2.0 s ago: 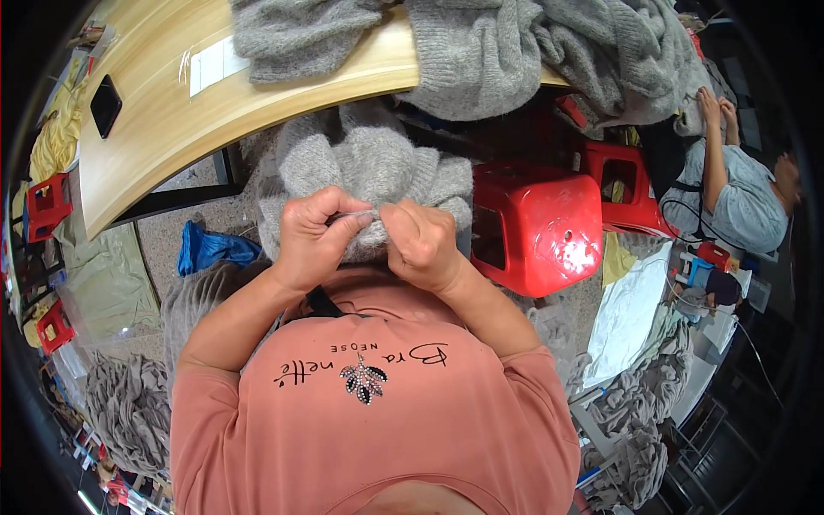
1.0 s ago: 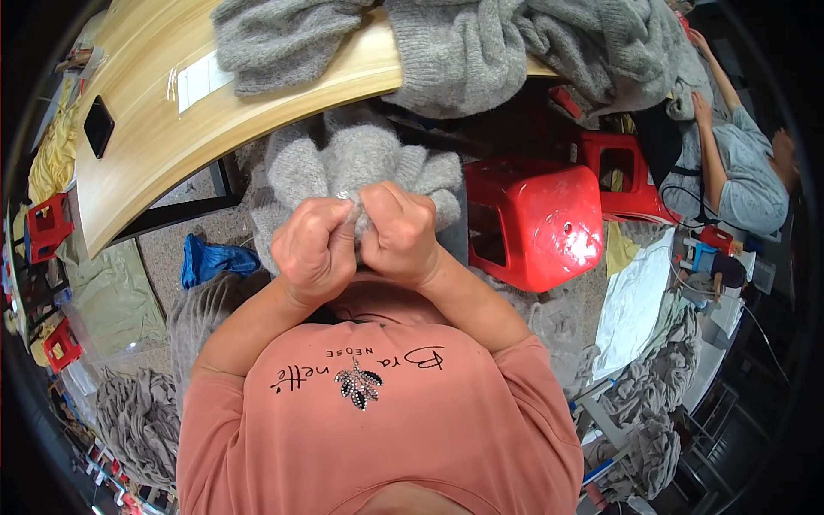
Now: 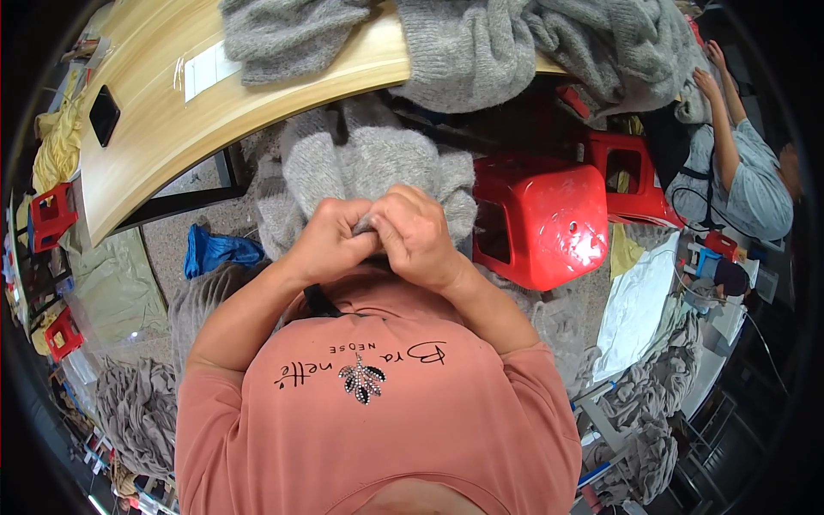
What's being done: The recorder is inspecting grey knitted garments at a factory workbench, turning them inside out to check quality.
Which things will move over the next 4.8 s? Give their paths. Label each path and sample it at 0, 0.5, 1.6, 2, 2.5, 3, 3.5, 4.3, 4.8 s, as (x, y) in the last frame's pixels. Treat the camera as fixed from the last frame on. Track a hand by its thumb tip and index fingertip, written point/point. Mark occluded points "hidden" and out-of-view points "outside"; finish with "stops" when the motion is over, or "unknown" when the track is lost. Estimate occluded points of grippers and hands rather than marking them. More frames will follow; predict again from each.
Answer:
grey knitted sweater: (364, 170) (373, 188) (373, 186) (367, 176) (364, 168) stops
left hand: (371, 230)/(372, 227) (316, 171)/(322, 168) (344, 196)/(347, 197) (370, 223)/(370, 233) (363, 215)/(367, 202) (353, 208)/(359, 195) (354, 215)/(359, 210) (359, 209)/(353, 205) (344, 215)/(349, 208)
right hand: (376, 220)/(376, 215) (419, 224)/(419, 208) (379, 306)/(379, 295) (386, 249)/(387, 241) (379, 227)/(380, 219) (384, 215)/(374, 195) (377, 224)/(380, 220) (389, 225)/(380, 208) (392, 219)/(379, 206)

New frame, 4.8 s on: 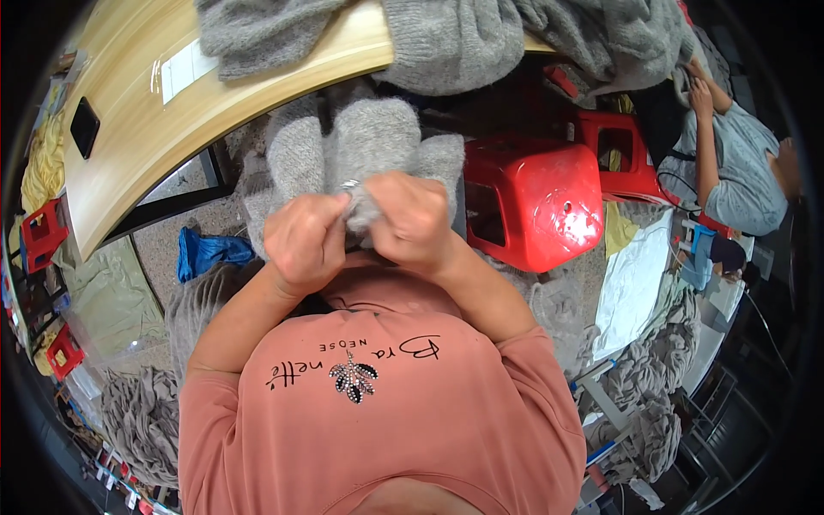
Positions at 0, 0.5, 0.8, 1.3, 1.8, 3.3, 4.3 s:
grey knitted sweater: (354, 157) (362, 162) (369, 171) (294, 209) (344, 163) (345, 172) (335, 165)
left hand: (337, 206)/(342, 198) (336, 195)/(340, 187) (335, 177)/(344, 166) (63, 298)/(39, 284) (385, 226)/(388, 204) (343, 176)/(345, 173) (354, 160)/(358, 158)
right hand: (387, 208)/(374, 195) (405, 203)/(399, 172) (380, 214)/(377, 210) (446, 305)/(435, 299) (398, 220)/(391, 216) (410, 207)/(410, 192) (377, 202)/(388, 181)

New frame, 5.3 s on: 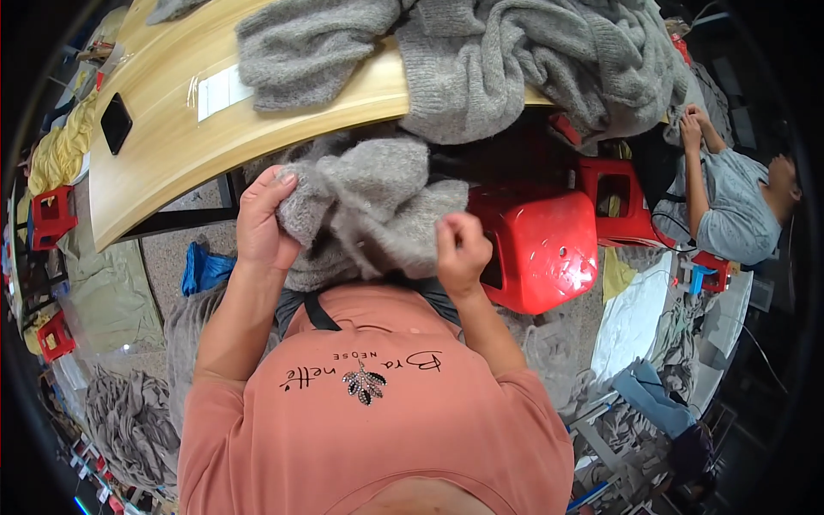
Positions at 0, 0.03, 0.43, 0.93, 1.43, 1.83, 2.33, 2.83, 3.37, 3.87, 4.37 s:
grey knitted sweater: (367, 206) (366, 208) (364, 187) (355, 199) (364, 197) (391, 184) (387, 186) (369, 189) (366, 198) (370, 178) (353, 200)
left hand: (292, 176)/(300, 171) (294, 177)/(302, 172) (303, 183)/(309, 178) (343, 200)/(343, 197) (366, 233)/(370, 236) (346, 235)/(351, 230) (341, 229)/(347, 218) (342, 235)/(350, 228) (348, 236)/(355, 233) (340, 207)/(342, 202) (341, 249)/(345, 242)
right hand: (429, 224)/(436, 218) (415, 239)/(424, 228) (396, 221)/(386, 203) (404, 273)/(376, 263) (387, 251)/(385, 249) (365, 248)/(368, 244) (359, 236)/(355, 223) (362, 238)/(359, 235) (370, 241)/(374, 242) (368, 217)/(367, 212) (382, 254)/(371, 237)

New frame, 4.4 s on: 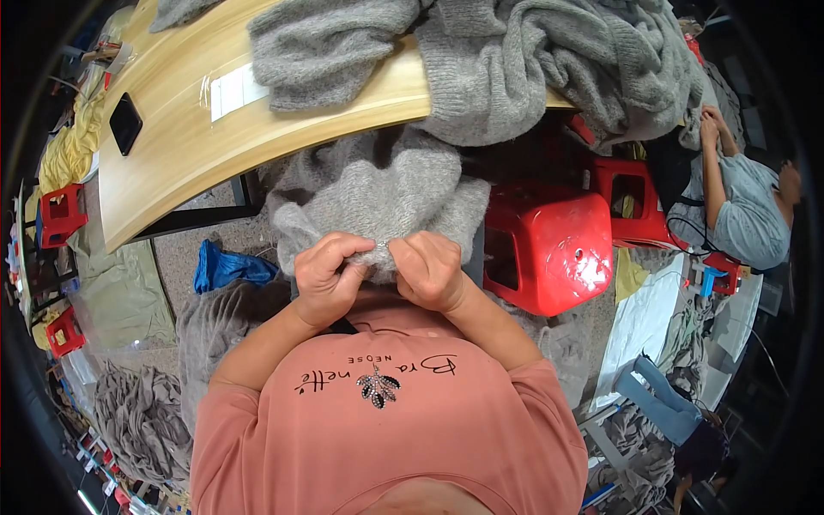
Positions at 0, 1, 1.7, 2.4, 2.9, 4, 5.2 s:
left hand: (364, 256)/(368, 249) (370, 250)/(364, 252) (373, 251)/(367, 254) (372, 256)/(367, 242) (369, 261)/(375, 252) (359, 237)/(359, 232) (365, 250)/(368, 235)
right hand: (404, 260)/(394, 244) (396, 258)/(392, 252) (394, 260)/(392, 254) (390, 256)/(387, 248) (388, 270)/(386, 261) (389, 238)/(385, 227) (399, 252)/(384, 241)

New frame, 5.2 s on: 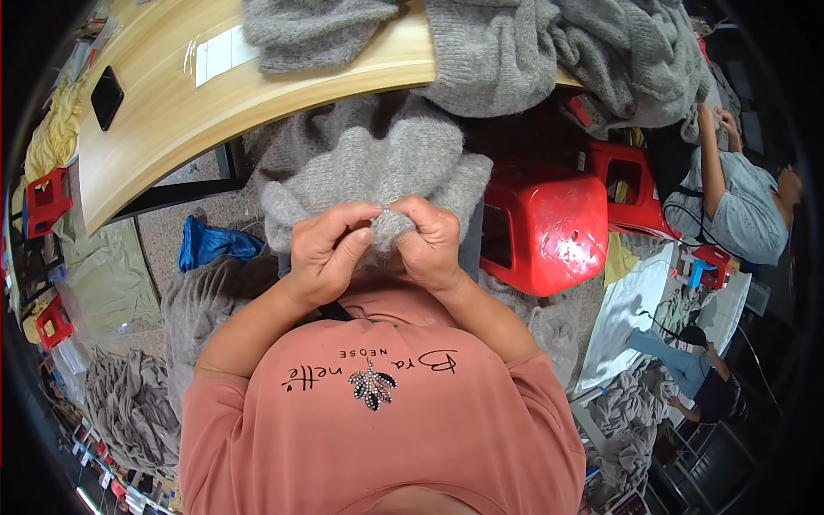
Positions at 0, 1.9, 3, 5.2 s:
grey knitted sweater: (373, 167) (519, 227) (536, 368) (536, 368)
grey knitted sweater: (315, 28) hidden outside hidden
left hand: (360, 226)/(364, 210) (599, 350)/(700, 270) (391, 46)/(386, 17) unknown
right hand: (396, 228)/(381, 216) (387, 296)/(366, 248) (471, 264)/(475, 259) (454, 146)/(442, 124)

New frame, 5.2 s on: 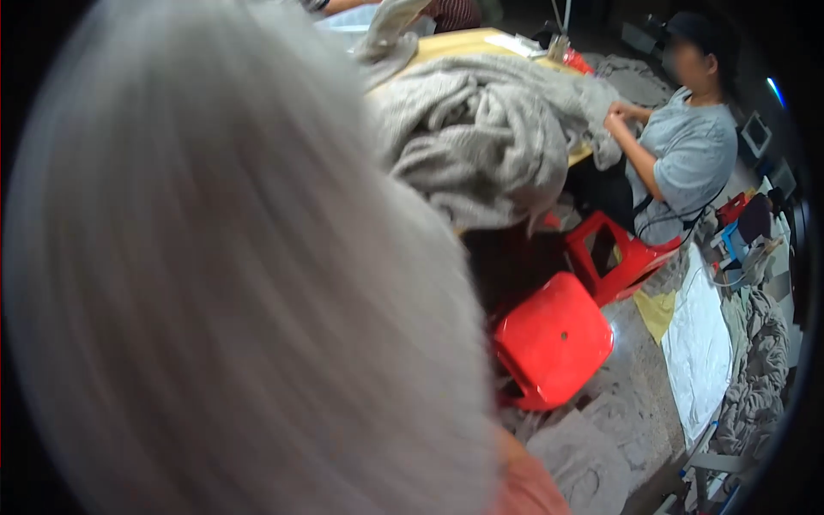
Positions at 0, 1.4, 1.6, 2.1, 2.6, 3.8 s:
grey knitted sweater: (232, 283) (312, 370) (266, 395) (367, 427) (405, 383) (364, 380)
left hand: (87, 233)/(91, 160) (191, 330)/(190, 323) (117, 378)/(113, 362) (280, 371)/(285, 357) (342, 378)/(349, 372) (369, 394)/(364, 386)
right hand: (393, 326)/(385, 314) (404, 451)/(383, 428) (429, 395)/(429, 388) (520, 368)/(531, 351) (364, 411)/(369, 383) (386, 392)/(387, 393)

